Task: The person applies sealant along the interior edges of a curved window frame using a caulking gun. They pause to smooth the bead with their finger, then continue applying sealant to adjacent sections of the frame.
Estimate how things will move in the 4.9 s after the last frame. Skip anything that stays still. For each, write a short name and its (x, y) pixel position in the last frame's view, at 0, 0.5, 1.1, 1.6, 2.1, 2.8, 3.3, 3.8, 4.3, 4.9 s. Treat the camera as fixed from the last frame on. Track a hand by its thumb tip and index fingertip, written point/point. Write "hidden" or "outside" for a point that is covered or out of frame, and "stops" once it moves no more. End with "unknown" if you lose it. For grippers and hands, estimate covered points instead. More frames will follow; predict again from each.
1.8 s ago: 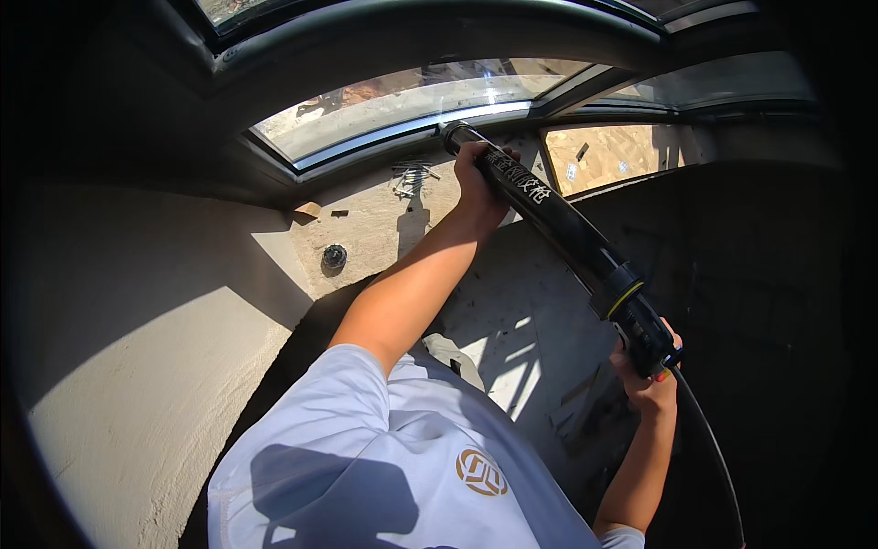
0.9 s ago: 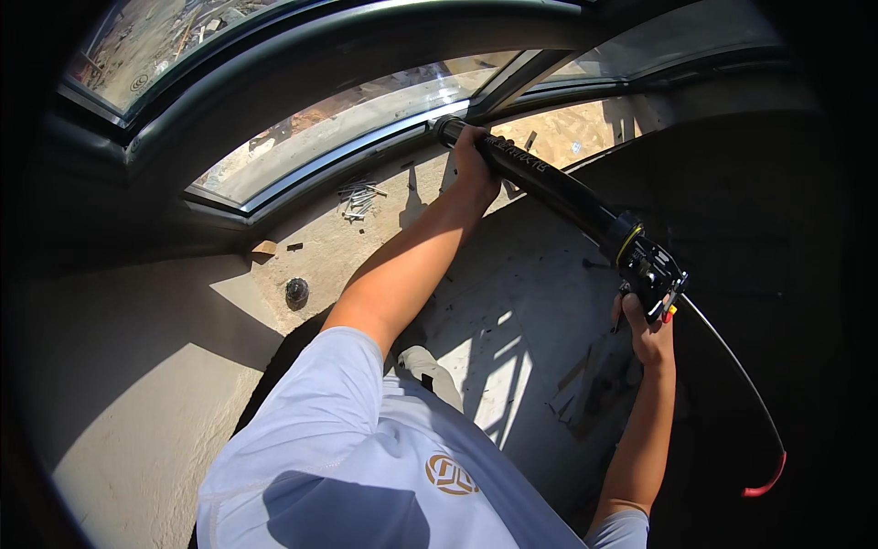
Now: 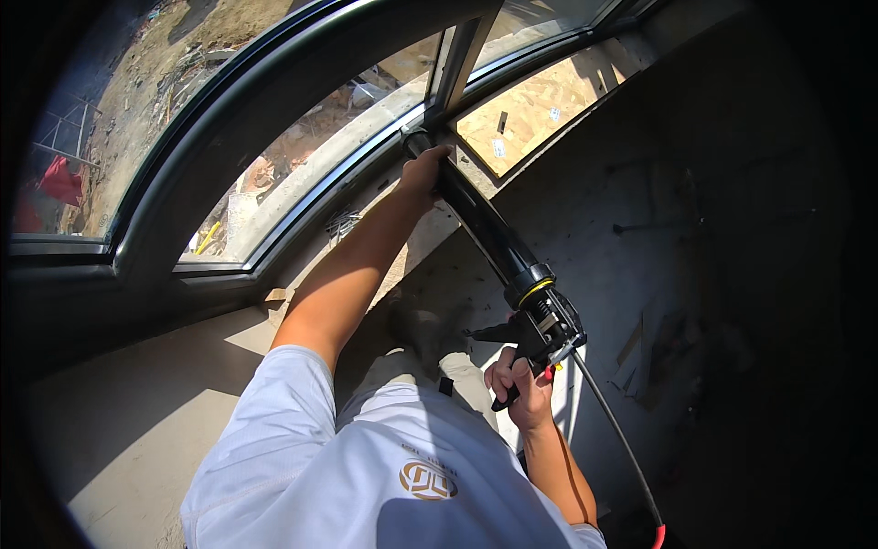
black caulking gun: (491, 236) (478, 247) (506, 292) (447, 325) (353, 327) (320, 299) (315, 288) stops
left hand: (448, 147)/(444, 160) (446, 151)/(441, 162) (469, 235)/(473, 237) (427, 307)/(420, 290) (320, 306)/(319, 283) (283, 295)/(285, 269) (264, 293)/(283, 263) (257, 288)/(269, 262) (258, 288)/(266, 266) (286, 268)/(282, 253)
right hand: (527, 364)/(504, 365) (495, 358)/(475, 360) (540, 384)/(528, 371) (515, 391)/(501, 371) (445, 402)/(431, 383) (433, 364)/(412, 352) (433, 348)/(411, 339) (426, 341)/(406, 335) (420, 335)/(399, 337) (418, 345)/(397, 358)

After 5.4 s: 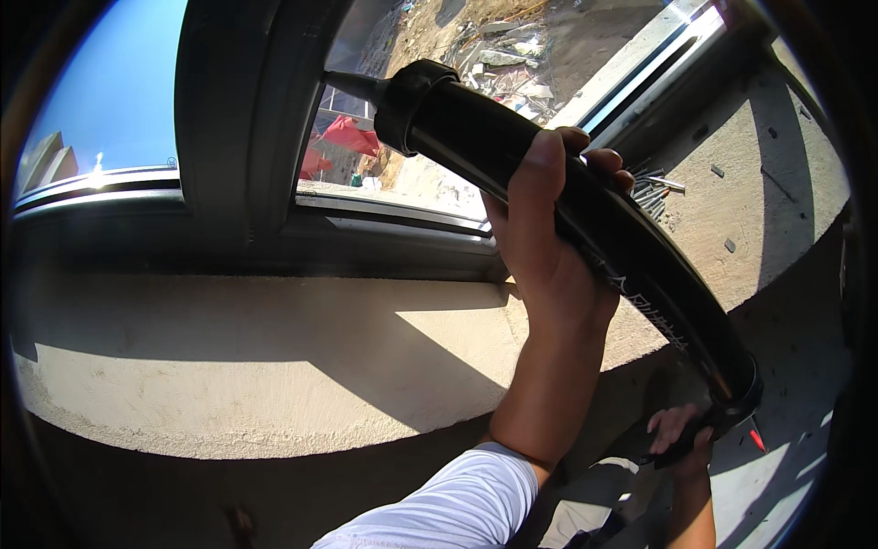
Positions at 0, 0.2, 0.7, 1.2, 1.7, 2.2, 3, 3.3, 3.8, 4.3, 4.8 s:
black caulking gun: (610, 233) (648, 204) (721, 148) (773, 110) (790, 90) hidden hidden hidden hidden hidden hidden
left hand: (536, 139)/(546, 134) (597, 85)/(602, 91) (692, 5)/(668, 19) unknown
right hand: (712, 433)/(676, 437) (733, 424)/(696, 433) (781, 395)/(741, 414) (818, 369)/(783, 395) (826, 351)/(794, 381) unknown

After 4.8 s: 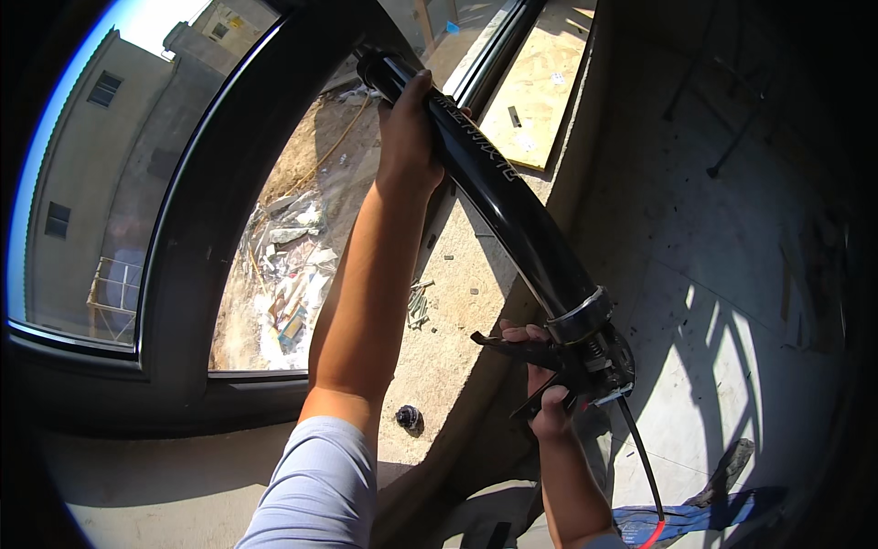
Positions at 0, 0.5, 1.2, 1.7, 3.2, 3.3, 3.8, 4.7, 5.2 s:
black caulking gun: (497, 199) (494, 203) (501, 230) (519, 260) (561, 198) (569, 176) (571, 142) (550, 136) (538, 143)
left hand: (422, 74)/(438, 93) (427, 81)/(432, 98) (448, 122)/(450, 135) (467, 149)/(473, 162) (497, 144)/(473, 174) (490, 137)/(487, 163) (489, 127)/(499, 144) (478, 130)/(491, 152) (470, 140)/(482, 163)
right hand: (565, 394)/(525, 337) (558, 400)/(517, 362) (556, 398)/(519, 386) (550, 391)/(521, 390) (641, 303)/(643, 284) (666, 268)/(656, 245) (699, 190)/(672, 223) (702, 154)/(666, 213) (701, 150)/(670, 217)

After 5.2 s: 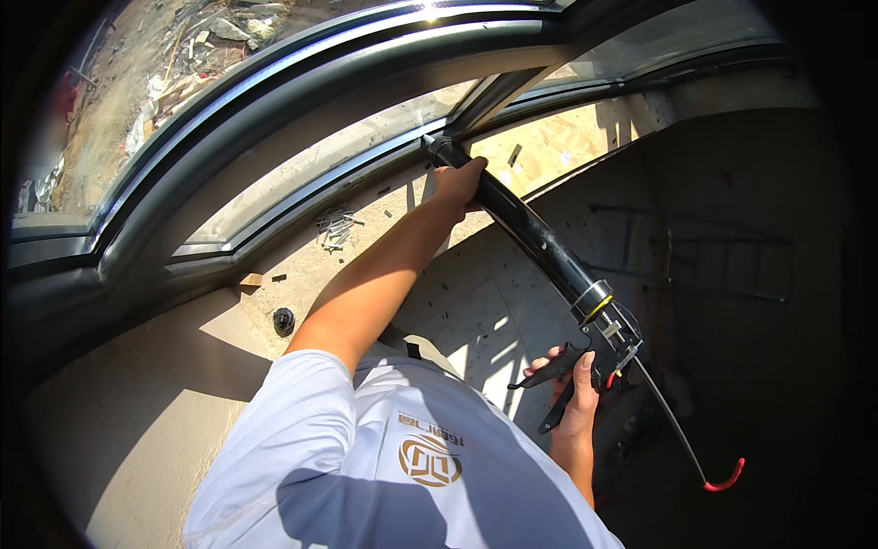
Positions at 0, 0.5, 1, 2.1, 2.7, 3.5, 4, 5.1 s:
black caulking gun: (530, 236) (526, 241) (520, 296) (667, 307) (734, 263) (724, 190) (679, 245) (663, 261)
dark metal stepladder: (686, 254) (686, 254) (686, 254) (686, 254) (686, 254) (686, 254) (702, 244) (687, 294)
left hand: (484, 160)/(470, 172) (468, 164)/(459, 179) (426, 230)/(433, 240) (639, 266)/(635, 291) (718, 248)/(715, 245) (706, 203)/(706, 196) (666, 258)/(663, 245) (653, 263)/(648, 260)
right hand: (593, 355)/(555, 351) (603, 348)/(566, 348) (641, 380)/(598, 374) (660, 413)/(644, 397) (637, 335)/(624, 331) (681, 299)/(681, 307) (711, 277)/(706, 278) (699, 340)/(696, 337)

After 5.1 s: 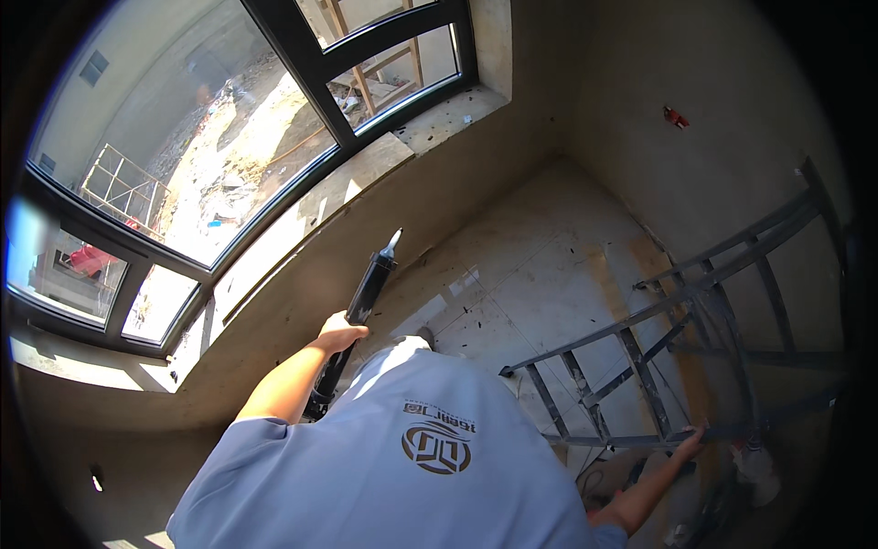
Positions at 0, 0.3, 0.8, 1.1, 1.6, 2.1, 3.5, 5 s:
black caulking gun: (351, 327) (342, 311) (322, 221) (325, 204) (326, 213) (327, 218) (329, 191) (329, 191)
dark metal stepladder: (693, 343) (687, 354) (688, 345) (689, 314) hidden hidden hidden hidden
small black plastic piece: hidden hidden hidden hidden (404, 135) (404, 135) (409, 135) (423, 101)
left hand: (365, 333)/(358, 331) (357, 318)/(346, 310) (334, 231)/(324, 223) (342, 210)/(331, 205) (339, 221)/(330, 211) (337, 218)/(331, 214) (374, 178)/(374, 166) (414, 137)/(405, 126)
right hand: (703, 425)/(703, 419) (691, 438)/(690, 446) (541, 380)/(540, 390) (535, 294)/(545, 299) (458, 166)/(462, 163) (443, 123)/(445, 122) (418, 144)/(416, 139) (422, 107)/(424, 106)

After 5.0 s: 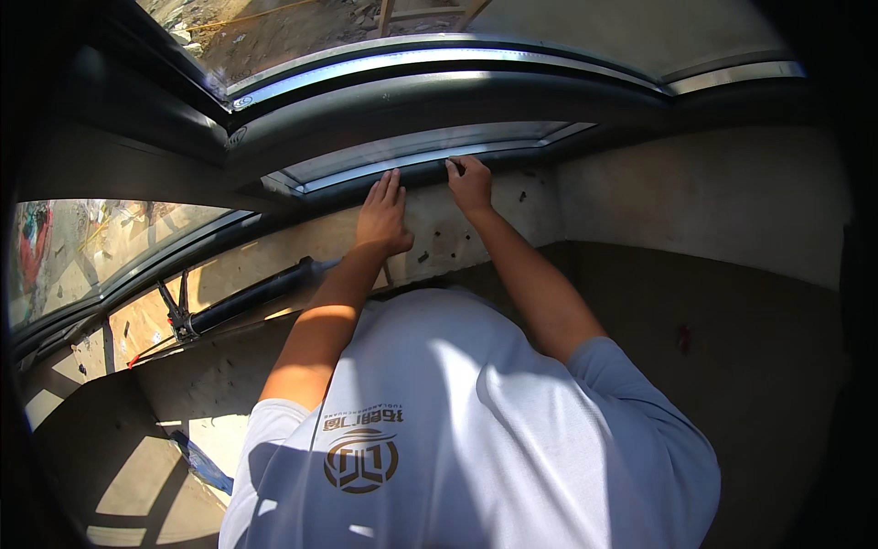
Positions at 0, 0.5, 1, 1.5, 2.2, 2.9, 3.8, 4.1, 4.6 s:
small black plastic piece: (456, 165) (443, 166) (444, 164) (444, 164) (444, 168) (416, 195) (429, 202) (428, 198) (431, 178)
left hand: (404, 229)/(402, 187) (403, 227)/(403, 191) (404, 226)/(405, 199) (408, 220)/(407, 183) (413, 207)/(405, 172) (383, 233)/(389, 204) (417, 196)/(425, 203) (425, 190)/(430, 201) (425, 176)/(425, 177)
right hand: (448, 162)/(452, 158) (444, 158)/(444, 162) (443, 159)/(448, 170) (446, 158)/(445, 169) (431, 171)/(445, 171) (423, 203)/(420, 191) (431, 208)/(431, 199) (434, 200)/(436, 207) (440, 177)/(437, 190)

